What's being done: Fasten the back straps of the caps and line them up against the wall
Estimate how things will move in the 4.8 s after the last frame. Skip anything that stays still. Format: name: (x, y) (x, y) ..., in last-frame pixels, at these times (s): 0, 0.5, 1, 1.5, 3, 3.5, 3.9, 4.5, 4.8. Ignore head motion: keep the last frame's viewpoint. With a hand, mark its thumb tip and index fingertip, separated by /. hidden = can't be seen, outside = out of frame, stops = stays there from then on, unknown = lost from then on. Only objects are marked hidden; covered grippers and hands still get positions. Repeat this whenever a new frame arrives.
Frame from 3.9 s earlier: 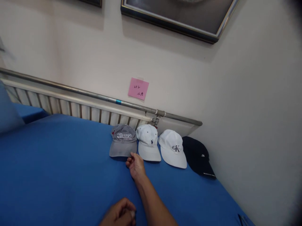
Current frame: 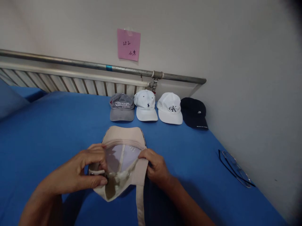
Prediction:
beige cap with metal buckle: (123, 162) (130, 153) (131, 152) (129, 151) (138, 147) stops
right hand: (143, 160)/(137, 161) (148, 153)/(146, 150) (147, 156)/(147, 147) (143, 187)/(130, 189) (135, 153)/(135, 157) (132, 159)/(133, 163) (131, 161)/(133, 164) (128, 161)/(131, 165) (127, 161)/(128, 164)

